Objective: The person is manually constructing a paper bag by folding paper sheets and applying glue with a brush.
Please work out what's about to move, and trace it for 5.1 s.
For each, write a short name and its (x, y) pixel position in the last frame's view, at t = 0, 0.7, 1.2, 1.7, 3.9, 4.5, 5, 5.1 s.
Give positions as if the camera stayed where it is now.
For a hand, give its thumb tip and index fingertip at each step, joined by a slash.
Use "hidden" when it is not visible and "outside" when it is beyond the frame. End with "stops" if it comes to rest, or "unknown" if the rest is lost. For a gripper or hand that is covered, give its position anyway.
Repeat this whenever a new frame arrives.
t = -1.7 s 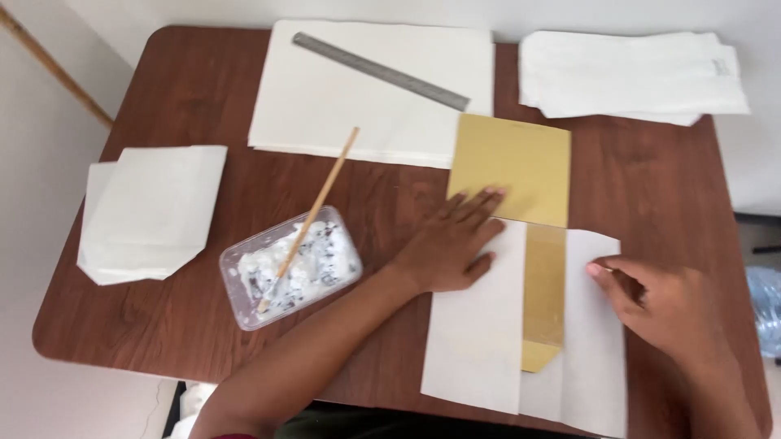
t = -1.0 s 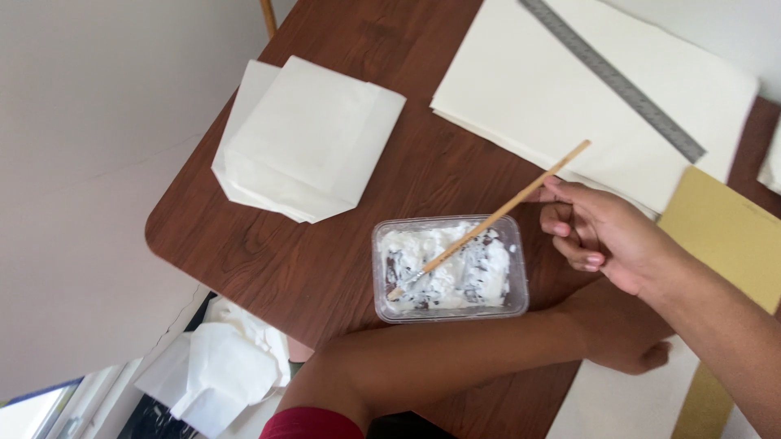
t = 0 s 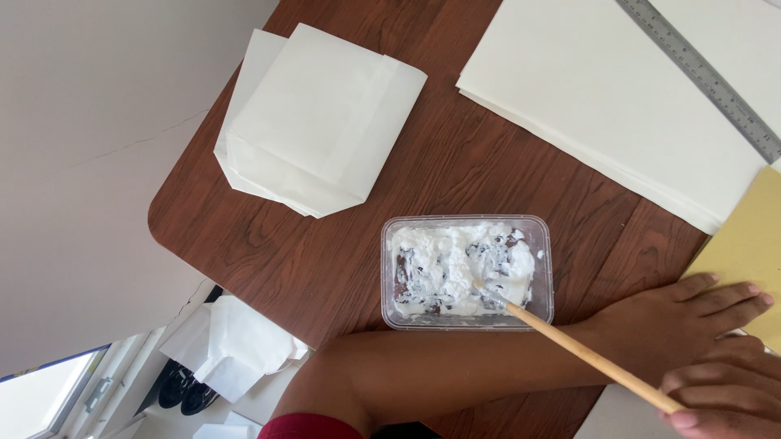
wooden glue brush: (598, 362) (640, 306) (750, 348) outside outside outside outside outside
left hand: (719, 376)/(761, 340) (713, 376)/(740, 348) (703, 372)/(748, 337) (733, 402)/(776, 335) (746, 414)/(756, 344) (762, 419)/(763, 353) (756, 415)/(761, 348) (757, 415)/(758, 347)
right hand: (690, 434)/(659, 414) outside/(716, 313) unknown

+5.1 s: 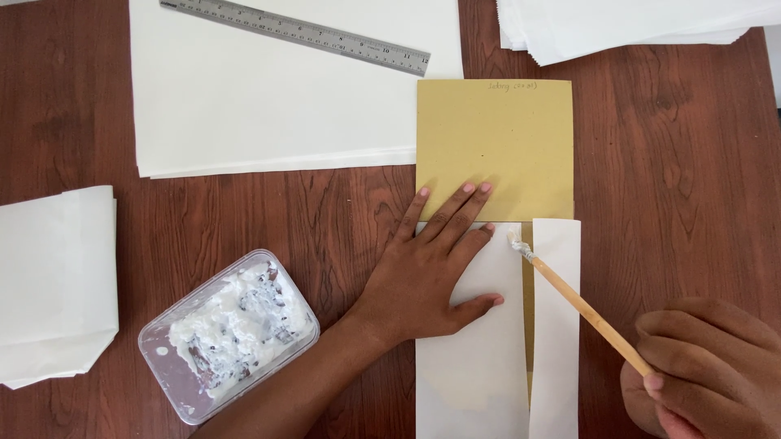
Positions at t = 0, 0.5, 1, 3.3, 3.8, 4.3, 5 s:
wooden glue brush: (596, 321) (601, 333) (605, 320) (625, 338) (616, 360) (611, 345) (631, 373)
left hand: (503, 294)/(487, 233) (505, 295)/(487, 232) (505, 295)/(488, 234) (512, 341)/(488, 233) stops
right hand: (671, 377)/(668, 393) (699, 403)/(676, 401) (688, 351)/(671, 382) (737, 403)/(701, 400) (714, 414)/(688, 405) (714, 426)/(676, 397) (710, 416)/(686, 374)

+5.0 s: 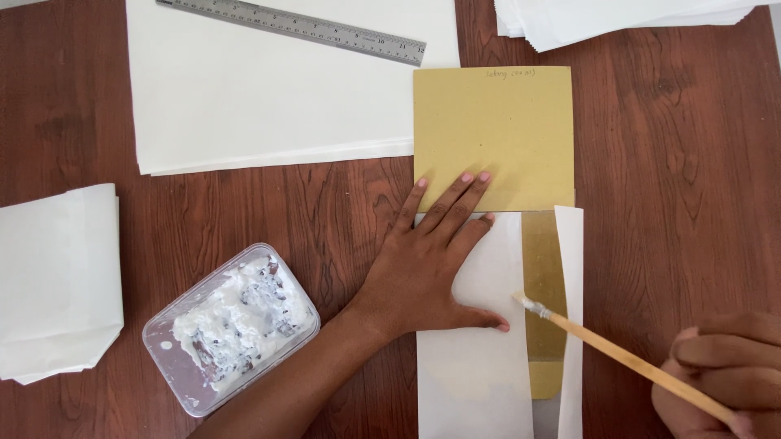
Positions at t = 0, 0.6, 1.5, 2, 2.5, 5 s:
wooden glue brush: (635, 363) (617, 362) (643, 340) (635, 367) (620, 373) hidden
left hand: (514, 332)/(486, 227) (512, 333)/(488, 225) (514, 340)/(490, 225) (513, 340)/(490, 222) (509, 284)/(494, 224) (523, 256)/(531, 209)
right hand: (715, 406)/(692, 364) (703, 420)/(696, 404) (755, 349)/(727, 380) (689, 412)/(700, 425) (691, 374)/(681, 418) unknown

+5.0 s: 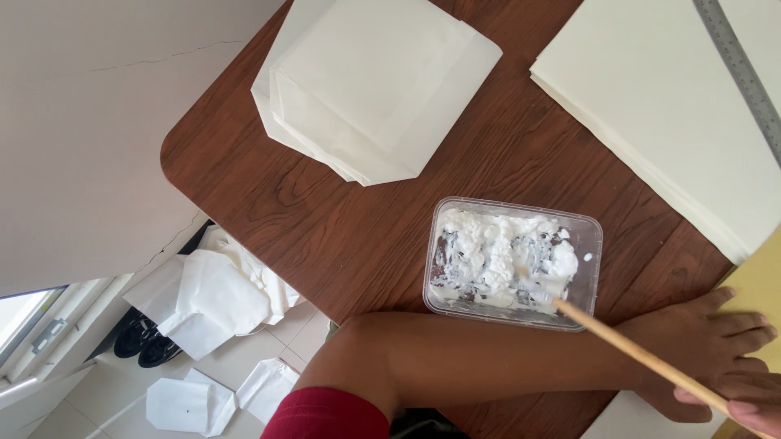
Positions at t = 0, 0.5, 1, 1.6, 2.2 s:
left hand: (718, 392)/(759, 367) (694, 402)/(747, 373) (684, 394)/(724, 363) (714, 399)/(751, 368) (727, 403)/(757, 370)

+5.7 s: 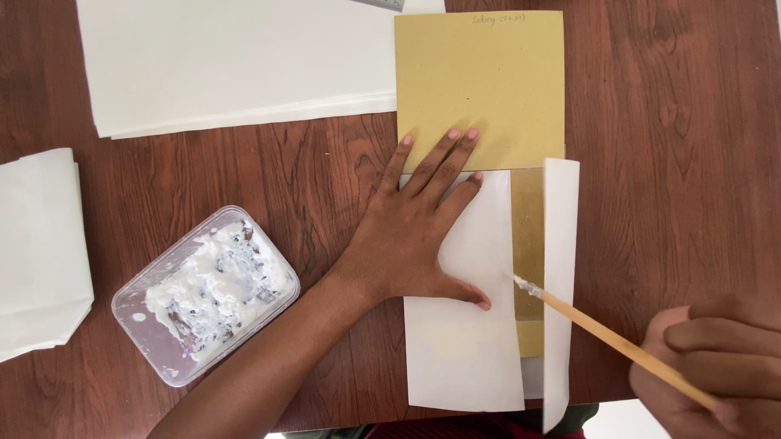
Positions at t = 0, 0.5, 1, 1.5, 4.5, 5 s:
wooden glue brush: (632, 351) (616, 372) (589, 346) (661, 325) (612, 402) (697, 184)
left hand: (495, 315)/(477, 178) (483, 332)/(479, 173) (482, 331)/(479, 174) (485, 333)/(482, 174) (480, 345)/(479, 177) (496, 289)/(473, 181)
right hand: (751, 394)/(727, 404) (703, 398)/(694, 402) (640, 354)/(679, 420) (734, 299)/(687, 322) (663, 405)/outside outside

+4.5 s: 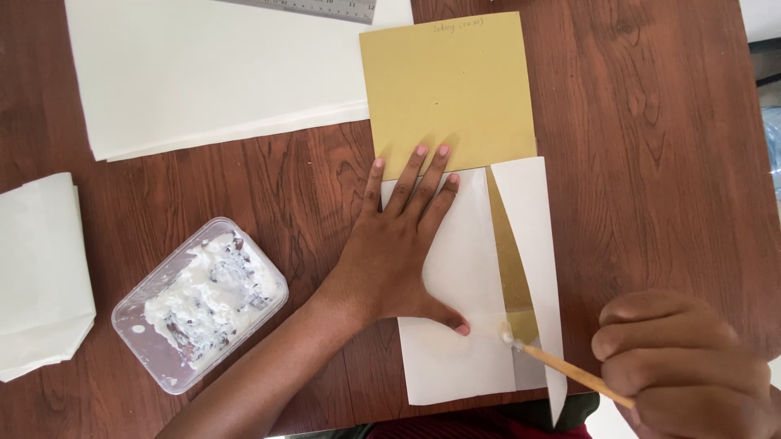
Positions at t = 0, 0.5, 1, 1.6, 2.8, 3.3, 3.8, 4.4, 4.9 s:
wooden glue brush: (583, 377) (670, 167) (487, 213) (352, 259) (554, 246) (596, 246) (582, 424) (567, 430) outside
left hand: (470, 337)/(456, 173) (478, 279)/(451, 177) (461, 234)/(456, 183) (473, 210)/(469, 159) (467, 338)/(445, 175) stops
right hand: (628, 374)/(682, 424) outside/(767, 195) (560, 213)/(548, 225) (381, 261)/(392, 255) (542, 231)/(540, 244) (581, 247)/(567, 252) (633, 426)/outside outside outside

